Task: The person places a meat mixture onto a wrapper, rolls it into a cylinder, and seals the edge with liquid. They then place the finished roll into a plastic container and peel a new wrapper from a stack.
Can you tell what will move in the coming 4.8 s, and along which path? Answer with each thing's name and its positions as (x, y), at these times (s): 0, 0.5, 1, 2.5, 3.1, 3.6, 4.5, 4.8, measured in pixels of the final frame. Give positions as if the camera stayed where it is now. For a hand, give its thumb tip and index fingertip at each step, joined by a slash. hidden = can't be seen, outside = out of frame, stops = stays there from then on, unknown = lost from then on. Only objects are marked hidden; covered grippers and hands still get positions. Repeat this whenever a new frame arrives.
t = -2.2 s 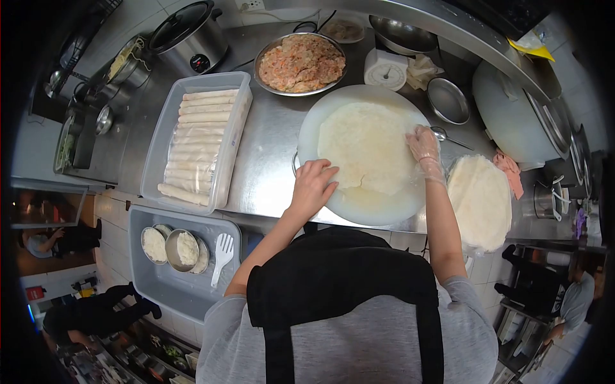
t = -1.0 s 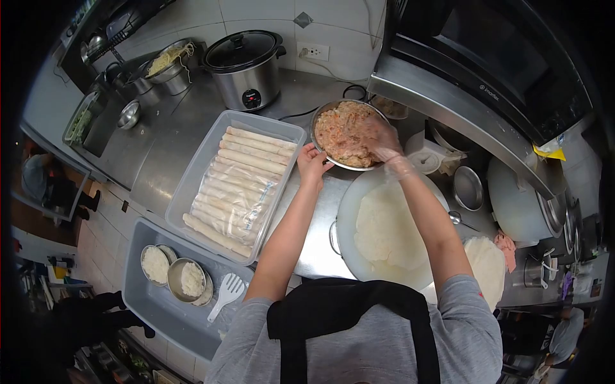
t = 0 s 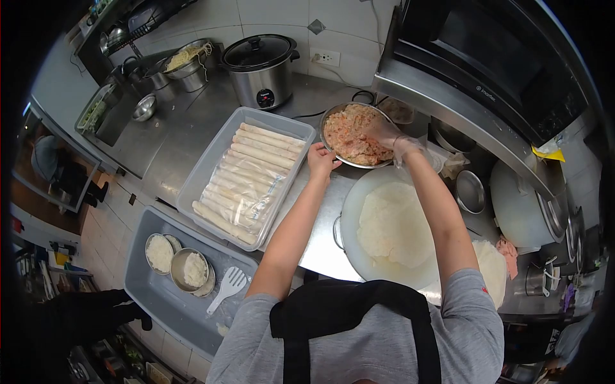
portion of minced meat filling: hidden (367, 147) (382, 139) (448, 133) (447, 134) stops
left hand: (335, 152)/(325, 144) (335, 151)/(324, 143) (336, 151)/(325, 143) (318, 231)/(312, 217) (321, 240)/(316, 227) (313, 240)/(308, 229) (323, 240)/(318, 226) (323, 240)/(318, 227)
right hand: (369, 136)/(373, 123) (368, 142)/(377, 135) (373, 139)/(375, 135) (462, 118)/(471, 106) (459, 117)/(465, 106) (453, 122)/(451, 113) (460, 110)/(461, 104) (458, 109)/(456, 106)

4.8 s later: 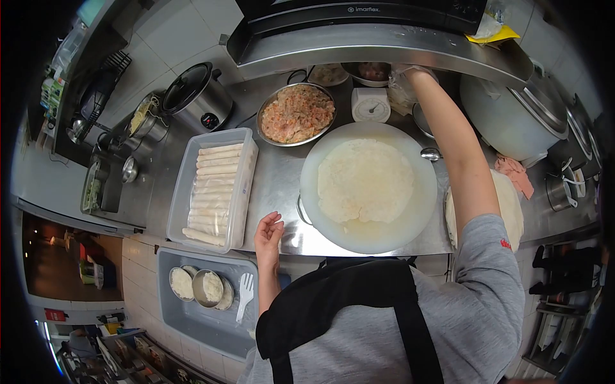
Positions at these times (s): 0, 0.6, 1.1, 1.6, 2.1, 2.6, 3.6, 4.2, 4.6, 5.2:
portion of minced meat filling: (373, 71) (367, 72) (360, 72) (377, 159) (365, 183) (366, 185) (356, 183) (355, 183) (351, 183) (345, 185)
left hand: (282, 223)/(276, 213) (269, 230)/(263, 219) (287, 219)/(283, 208) (360, 238)/(366, 217) (364, 241)/(369, 218) stops
right hand: (374, 41)/(374, 41) (310, 51)/(305, 56) (339, 52)/(332, 54) (374, 154)/(371, 145) (357, 191)/(357, 178) (371, 197)/(365, 177) (366, 206)/(347, 184) (359, 194)/(361, 181) (345, 190)/(348, 178) (353, 210)/(333, 185)

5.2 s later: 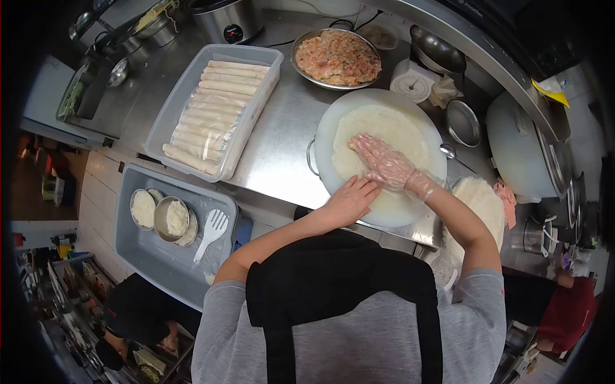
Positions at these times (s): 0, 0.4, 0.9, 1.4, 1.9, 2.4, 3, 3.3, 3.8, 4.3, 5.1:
right hand: (368, 174)/(357, 142) (371, 153)/(372, 136) (355, 152)/(358, 141) (350, 145)/(351, 133) (362, 155)/(359, 140) (350, 147)/(349, 131) (348, 157)/(352, 138) (359, 155)/(363, 138) (366, 159)/(368, 138) (367, 157)/(368, 141) (380, 160)/(382, 145)

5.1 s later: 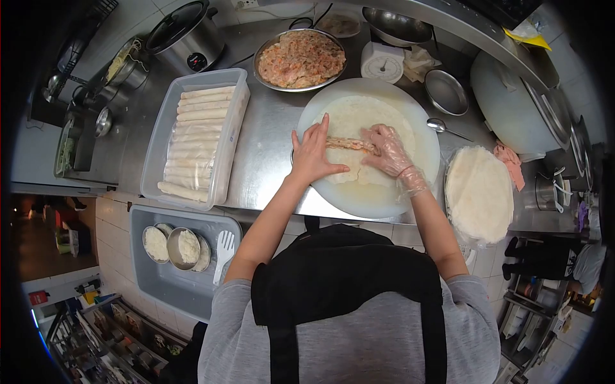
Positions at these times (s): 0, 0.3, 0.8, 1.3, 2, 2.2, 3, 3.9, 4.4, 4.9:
portion of minced meat filling: (352, 144) (353, 144) (350, 143) (354, 144) (357, 145) (358, 144) (362, 145) (365, 144) stops
right hand: (365, 151)/(363, 136) (365, 147)/(362, 135) (356, 148)/(355, 135) (365, 153)/(365, 139) (377, 150)/(372, 138) (376, 150)/(371, 136) (383, 150)/(380, 134) (388, 153)/(386, 137) (396, 153)/(394, 138) (400, 156)/(400, 137)

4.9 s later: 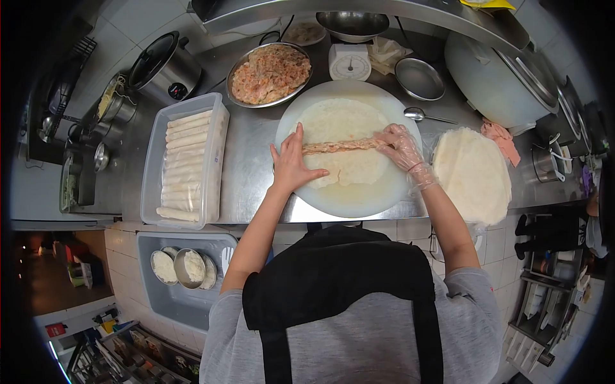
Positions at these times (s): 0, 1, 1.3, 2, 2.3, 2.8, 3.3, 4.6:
thin round spring roll wrapper: (345, 141) (345, 141) (345, 141) (345, 141) (345, 141) (345, 141) (345, 141) (341, 124)
left hand: (327, 176)/(298, 124) (349, 214)/(350, 179) (348, 217)/(350, 183) (346, 219)/(351, 182) (346, 218)/(352, 181) (341, 211)/(347, 181) (323, 191)/(323, 180) (308, 120)/(305, 104)
right hand: (379, 152)/(377, 132) (323, 154)/(318, 138) (311, 156)/(306, 138) (335, 152)/(337, 144) (357, 150)/(359, 142) (377, 151)/(373, 136) (384, 158)/(381, 131) (372, 126)/(378, 121)

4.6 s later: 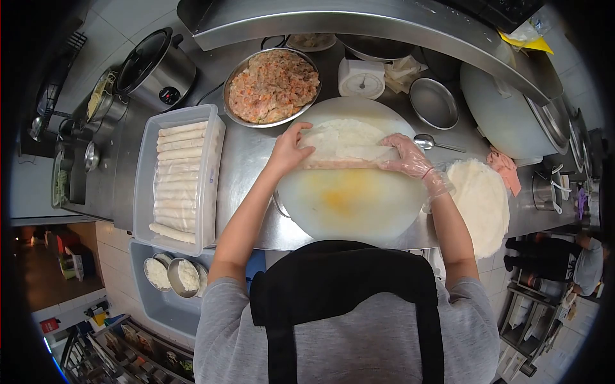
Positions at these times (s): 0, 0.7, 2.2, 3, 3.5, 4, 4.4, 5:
left hand: (313, 143)/(310, 125) (337, 172)/(337, 156) (382, 177)/(377, 163) (318, 177)/(312, 163) (318, 182)/(315, 167) (332, 181)/(328, 167) (341, 181)/(336, 167) (359, 180)/(354, 167)
right hand: (381, 156)/(387, 149) (354, 167)/(357, 155) (357, 131)/(371, 137) (320, 138)/(326, 133) stops

